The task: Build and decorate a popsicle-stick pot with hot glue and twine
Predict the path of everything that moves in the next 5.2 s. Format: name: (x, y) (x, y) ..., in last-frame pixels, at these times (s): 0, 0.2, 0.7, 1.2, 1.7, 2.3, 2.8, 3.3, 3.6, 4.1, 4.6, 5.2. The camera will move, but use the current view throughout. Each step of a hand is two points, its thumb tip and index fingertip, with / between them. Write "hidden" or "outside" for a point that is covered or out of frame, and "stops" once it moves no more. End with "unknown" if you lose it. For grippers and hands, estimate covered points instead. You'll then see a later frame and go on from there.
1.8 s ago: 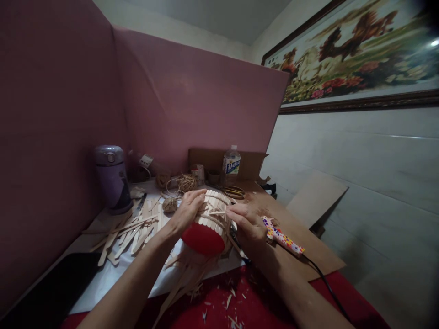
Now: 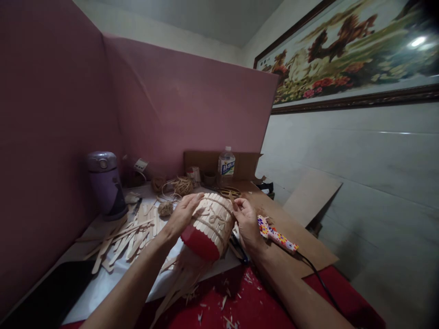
popsicle-stick pot with red lining: (209, 226) (210, 226) (210, 221) (212, 219) (212, 220) (213, 220) (212, 220) (211, 219) (210, 220) (210, 219) (206, 213) (192, 223)
left hand: (203, 194)/(207, 195) (202, 196)/(206, 202) (206, 205)/(201, 194) (211, 210)/(207, 192) (212, 217)/(208, 193) (212, 222)/(209, 194) (210, 222)/(208, 194) (207, 212)/(206, 194) (181, 189)/(183, 199) (188, 197)/(184, 208) (181, 189)/(190, 203) (177, 184)/(180, 193)
right hand: (232, 203)/(234, 203) (232, 204)/(234, 205) (234, 207)/(235, 209) (233, 209)/(233, 209) (234, 210)/(232, 210) (233, 212)/(231, 212) (233, 212)/(232, 212) (234, 211)/(232, 212) (233, 211)/(232, 211) (233, 212)/(232, 212) (229, 223)/(224, 224) (224, 221)/(222, 223)

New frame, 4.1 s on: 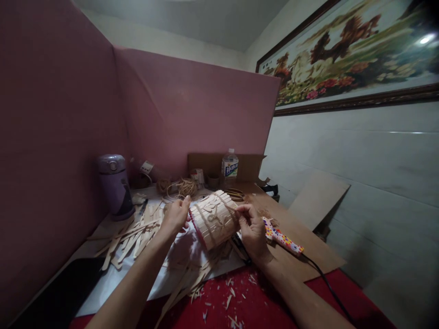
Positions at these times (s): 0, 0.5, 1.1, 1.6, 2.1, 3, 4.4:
popsicle-stick pot with red lining: (214, 219) (210, 213) (196, 223) (197, 223) (205, 224) (198, 220) (194, 221)
thin wooden stick piece: hidden (222, 222) (219, 221) hidden hidden (223, 213) (228, 213)
left hand: (192, 198)/(188, 208) (186, 189)/(194, 204) (182, 184)/(185, 194) (182, 191)/(184, 204) (193, 216)/(187, 196) (185, 219)/(191, 195) (177, 210)/(184, 197)
right hand: (237, 212)/(235, 212) (232, 223)/(228, 224) (228, 221)/(226, 223) (225, 212)/(227, 217) (231, 209)/(234, 215) (226, 218)/(228, 222) (230, 219)/(231, 223)

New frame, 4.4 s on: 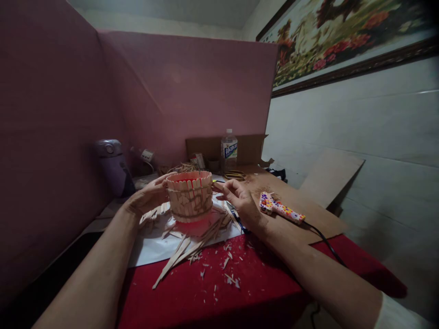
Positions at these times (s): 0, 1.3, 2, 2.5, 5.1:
popsicle-stick pot with red lining: (190, 196) (192, 190) (191, 195) (194, 190) (195, 189)
left hand: (170, 184)/(180, 175) (174, 180)/(184, 181) (175, 197)/(184, 174) (179, 194)/(185, 176) (185, 173)/(188, 179)

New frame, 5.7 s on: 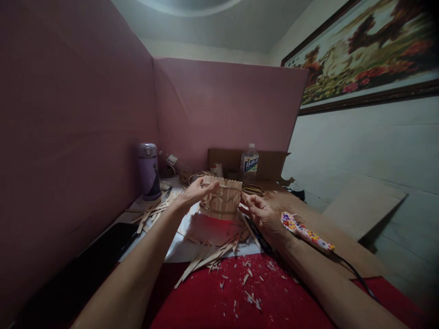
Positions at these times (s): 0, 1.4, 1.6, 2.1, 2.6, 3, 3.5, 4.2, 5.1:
thin wooden stick piece: hidden hidden hidden hidden (247, 195) (257, 201) (254, 202) (248, 201) (249, 200)
left hand: (219, 181)/(212, 184) (208, 179)/(213, 189) (206, 178)/(213, 191) (214, 176)/(215, 174) (215, 184)/(206, 189) (227, 183)/(212, 190) (224, 182)/(210, 190) (228, 184)/(214, 190) (229, 184)/(215, 190)
right hand: (246, 200)/(250, 206) (248, 200)/(250, 205) (247, 200)/(250, 206) (246, 200)/(249, 208) (246, 198)/(248, 203) (254, 203)/(252, 198) (255, 207)/(250, 195) (248, 207)/(241, 197) (251, 205)/(243, 198)

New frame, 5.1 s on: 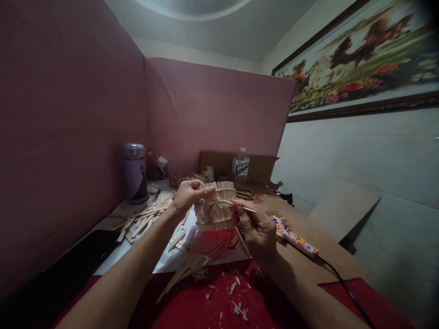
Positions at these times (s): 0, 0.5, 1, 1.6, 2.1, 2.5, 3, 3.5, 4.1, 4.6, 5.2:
thin wooden stick piece: (239, 206) (239, 206) (237, 206) (237, 206) (268, 194) hidden hidden hidden hidden hidden hidden
floral-patterned hot glue gun: (292, 237) (292, 237) (292, 237) (292, 237) (292, 237) (292, 237) (299, 224) (294, 236) (296, 240) stops
right hand: (240, 211)/(233, 204) (239, 211)/(232, 203) (238, 212)/(231, 204) (238, 211)/(231, 204) (273, 197)/(266, 193) (308, 198)/(302, 206) (298, 227)/(295, 231) (301, 244)/(296, 241) (293, 192)/(287, 199) (275, 200)/(276, 207) (275, 200)/(276, 206)

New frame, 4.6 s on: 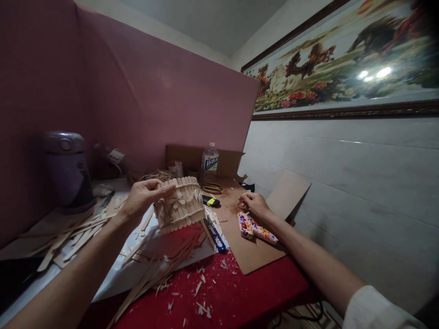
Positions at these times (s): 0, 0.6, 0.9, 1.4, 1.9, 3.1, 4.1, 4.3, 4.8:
floral-patterned hot glue gun: (255, 229) (255, 229) (255, 229) (255, 229) (258, 213) (218, 206) stops
left hand: (177, 185)/(166, 194) (177, 187)/(166, 195) (177, 187)/(165, 196) (178, 187)/(163, 197) (177, 187)/(163, 197) (184, 190)/(166, 200) stops
right hand: (239, 195)/(240, 201) (239, 195)/(240, 200) (238, 195)/(239, 201) (256, 198)/(254, 203) (256, 218)/(252, 219) (209, 225)/(224, 237) (208, 223)/(220, 237) stops

